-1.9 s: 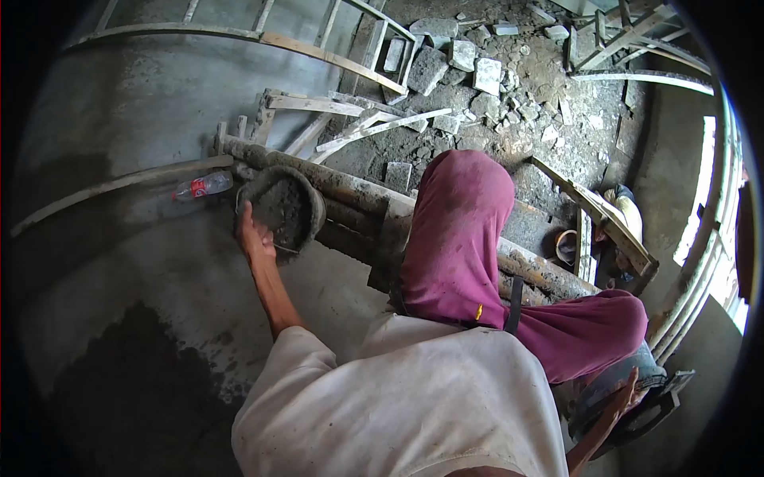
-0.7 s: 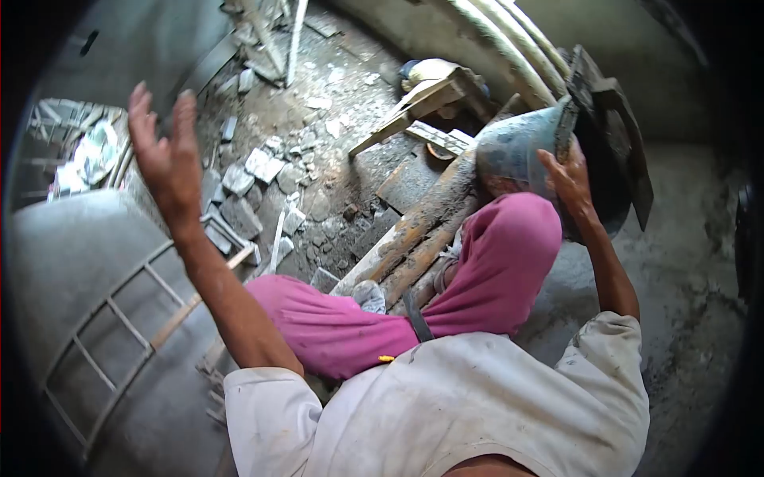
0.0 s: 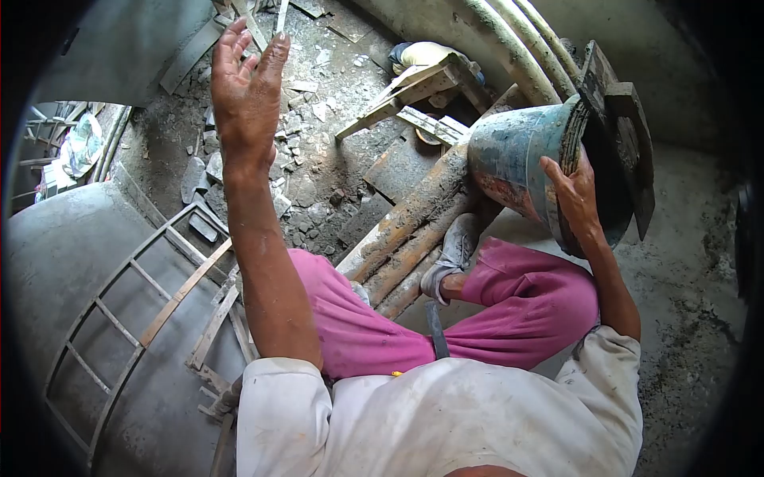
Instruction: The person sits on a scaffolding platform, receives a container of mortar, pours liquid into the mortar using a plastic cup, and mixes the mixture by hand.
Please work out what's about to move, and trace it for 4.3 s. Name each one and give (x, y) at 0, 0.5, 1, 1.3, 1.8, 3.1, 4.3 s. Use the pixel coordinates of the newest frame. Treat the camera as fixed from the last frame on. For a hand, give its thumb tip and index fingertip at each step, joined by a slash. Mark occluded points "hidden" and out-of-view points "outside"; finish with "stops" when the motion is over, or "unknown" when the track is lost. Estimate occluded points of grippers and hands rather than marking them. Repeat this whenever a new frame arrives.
left hand: (292, 36)/(246, 23) (284, 38)/(248, 22) (254, 44)/(227, 27) (253, 43)/(227, 25) (260, 42)/(233, 28) (259, 42)/(233, 27) (313, 96)/(307, 80)
right hand: (545, 157)/(551, 138) (543, 156)/(552, 139) (543, 156)/(552, 139) (543, 156)/(552, 139) (544, 154)/(553, 138) (545, 153)/(553, 138) (549, 139)/(548, 137)

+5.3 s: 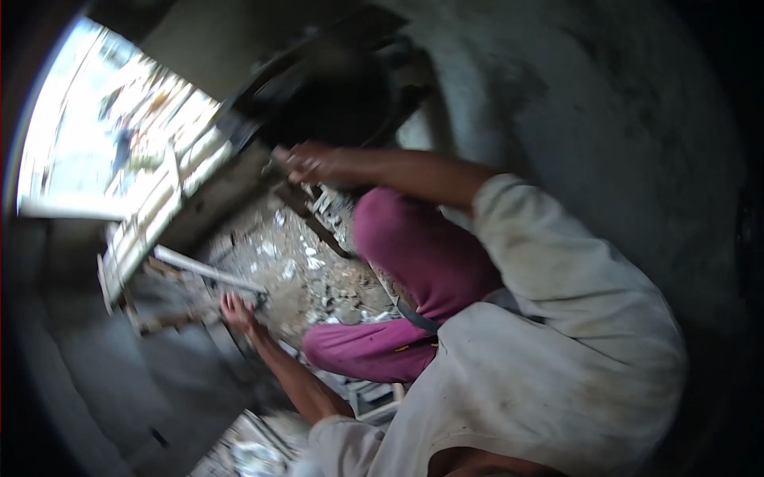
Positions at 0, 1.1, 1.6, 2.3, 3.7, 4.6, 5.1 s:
left hand: (232, 293)/(224, 292) (220, 292)/(218, 290) (220, 307)/(222, 302) (227, 301)/(227, 296) (257, 286)/(257, 287) stops
right hand: (286, 181)/(292, 172) (284, 182)/(276, 160) (284, 183)/(275, 165) (286, 178)/(276, 158) (288, 179)/(278, 149) stops

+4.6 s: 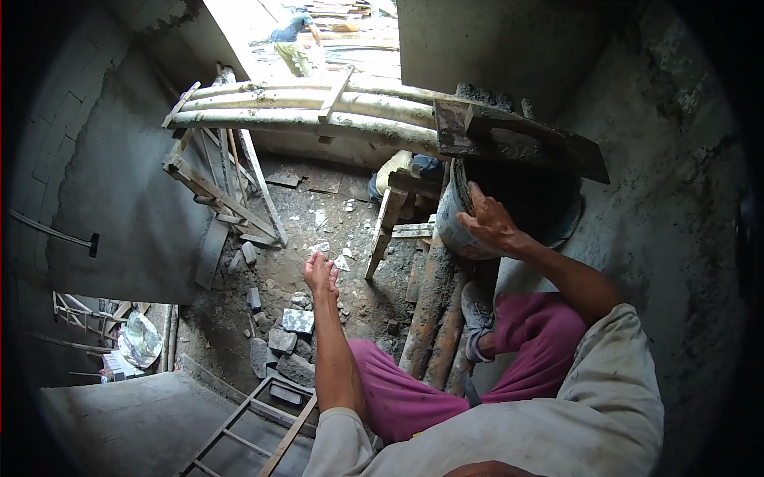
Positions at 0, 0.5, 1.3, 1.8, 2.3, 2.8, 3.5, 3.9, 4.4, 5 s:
left hand: (321, 253)/(317, 252) (320, 253)/(315, 251) (322, 254)/(318, 252) (319, 254)/(315, 253) (319, 255)/(315, 254) (330, 246)/(327, 245) (329, 262)/(327, 260) (337, 247)/(335, 246) (337, 249)/(333, 247) (331, 254)/(327, 254)

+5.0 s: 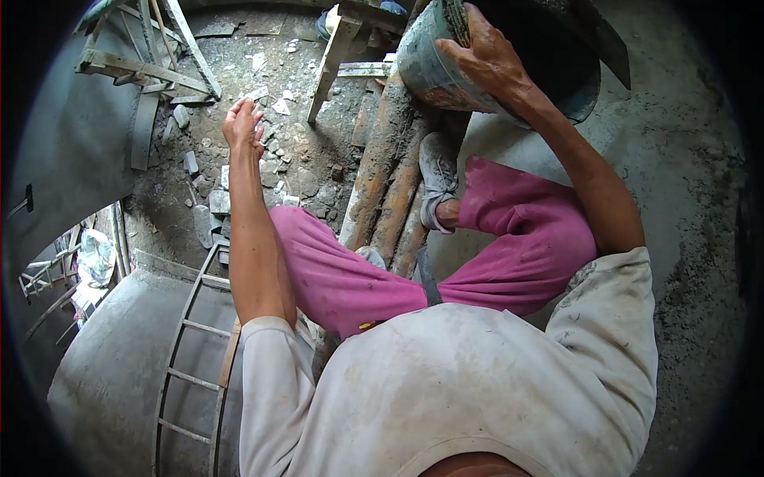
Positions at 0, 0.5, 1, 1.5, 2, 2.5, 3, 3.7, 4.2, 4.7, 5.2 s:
right hand: (450, 38)/(461, 15) (454, 40)/(467, 17) (451, 40)/(465, 19) (448, 40)/(466, 13) (451, 41)/(470, 23) (451, 40)/(467, 18) (451, 42)/(467, 23) (445, 41)/(459, 21) (445, 42)/(457, 20) (440, 39)/(440, 8) (440, 38)/(439, 8)

